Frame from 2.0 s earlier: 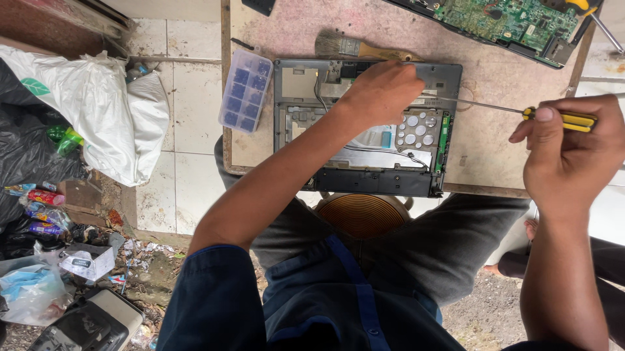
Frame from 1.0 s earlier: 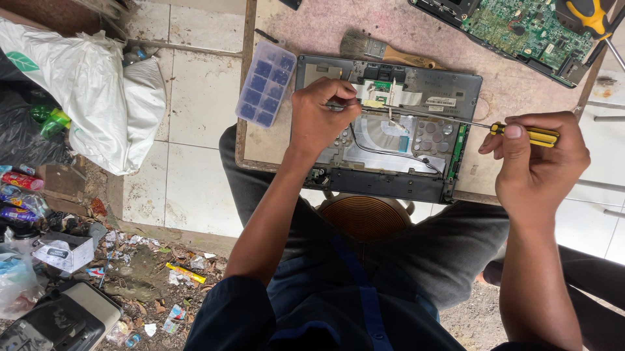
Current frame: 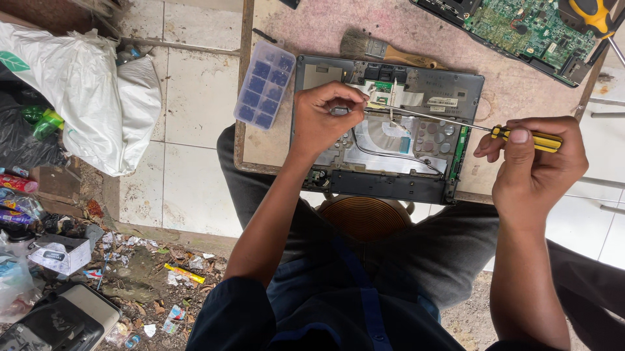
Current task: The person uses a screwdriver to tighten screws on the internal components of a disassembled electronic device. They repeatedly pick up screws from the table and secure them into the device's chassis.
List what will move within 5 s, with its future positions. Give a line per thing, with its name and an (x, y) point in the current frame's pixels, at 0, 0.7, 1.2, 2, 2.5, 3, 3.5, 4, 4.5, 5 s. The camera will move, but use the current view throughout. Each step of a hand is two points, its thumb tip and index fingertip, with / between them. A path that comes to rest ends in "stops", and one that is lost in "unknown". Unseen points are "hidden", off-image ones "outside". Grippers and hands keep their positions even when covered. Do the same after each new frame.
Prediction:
long screwdriver with yellow and black handle: (498, 133) (517, 138) (509, 141) (501, 124) (503, 125) (508, 108) (465, 84) (458, 81) (470, 86) (469, 86)
tiny dark screw: (366, 104) (367, 104) (366, 103) (365, 101) (366, 106) (348, 84) hidden hidden hidden hidden
left hand: (362, 106)/(364, 101) (362, 112)/(363, 100) (362, 112)/(365, 98) (360, 108)/(365, 96) (363, 112)/(367, 100) (350, 91)/(348, 74) (356, 112)/(358, 98) (356, 114)/(358, 97) (356, 91)/(355, 76) (357, 89)/(355, 80)
right hand: (521, 125)/(518, 132) (549, 137)/(543, 137) (530, 144)/(540, 137) (519, 124)/(533, 121) (524, 122)/(534, 122) (530, 106)/(537, 103) (472, 76)/(490, 77) (464, 74)/(483, 75) (482, 81)/(498, 75) (480, 81)/(496, 75)

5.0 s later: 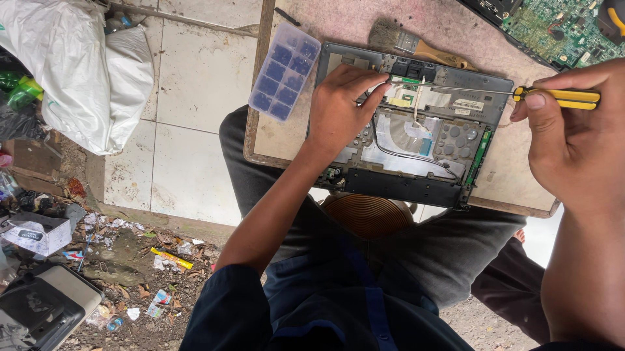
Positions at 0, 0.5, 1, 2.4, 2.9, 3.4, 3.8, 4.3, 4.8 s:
long screwdriver with yellow and black handle: (520, 94) (516, 95) (507, 97) (467, 98) (502, 94) (502, 96) (515, 100) (513, 100) (489, 105)
left hand: (387, 86)/(387, 76) (381, 86)/(385, 82) (378, 87)/(381, 85) (374, 88)/(372, 93) (389, 90)/(383, 89) (396, 88)/(385, 87) (394, 91)/(390, 85) stops
right hand: (534, 90)/(553, 85) (531, 92)/(550, 85) (516, 95)/(539, 90) (470, 104)/(486, 93) (510, 95)/(530, 84) (512, 98)/(533, 87) (524, 101)/(546, 86) (523, 102)/(542, 86) (492, 110)/(513, 102)

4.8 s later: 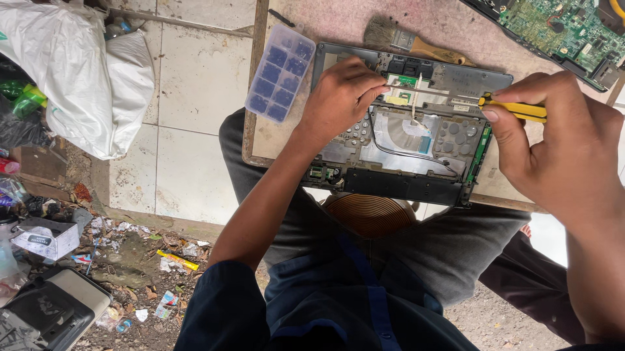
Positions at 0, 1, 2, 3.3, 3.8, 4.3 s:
long screwdriver with yellow and black handle: (485, 100) (491, 82) (506, 85) (527, 72) (513, 67) (505, 68)
left hand: (387, 87)/(384, 85) (383, 82)/(388, 66) (387, 77)/(389, 73) (389, 80)/(392, 71) (382, 76)/(382, 65) (380, 77)/(382, 68)
right hand: (488, 105)/(510, 96) (497, 77)/(518, 74) (516, 82)/(535, 75) (556, 56)/(559, 57) (526, 53)/(545, 51) (517, 57)/(534, 53)

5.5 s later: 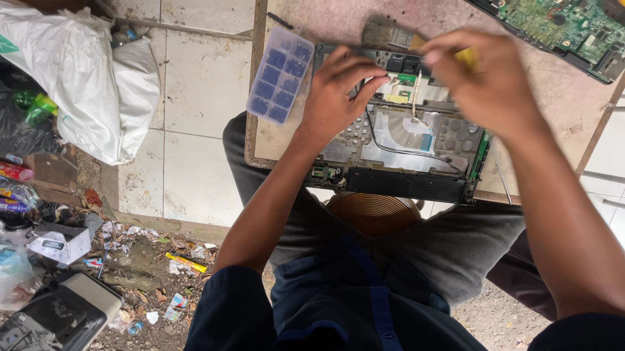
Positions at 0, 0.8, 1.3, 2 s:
long screwdriver with yellow and black handle: (483, 117) (451, 104) (444, 96) (434, 91)
left hand: (388, 79)/(384, 72) (392, 84)/(383, 76) (378, 72)/(380, 71) (376, 71)/(379, 72)
right hand: (443, 51)/(433, 47) (397, 76)/(395, 80) (394, 70)/(393, 75) (395, 68)/(391, 79)

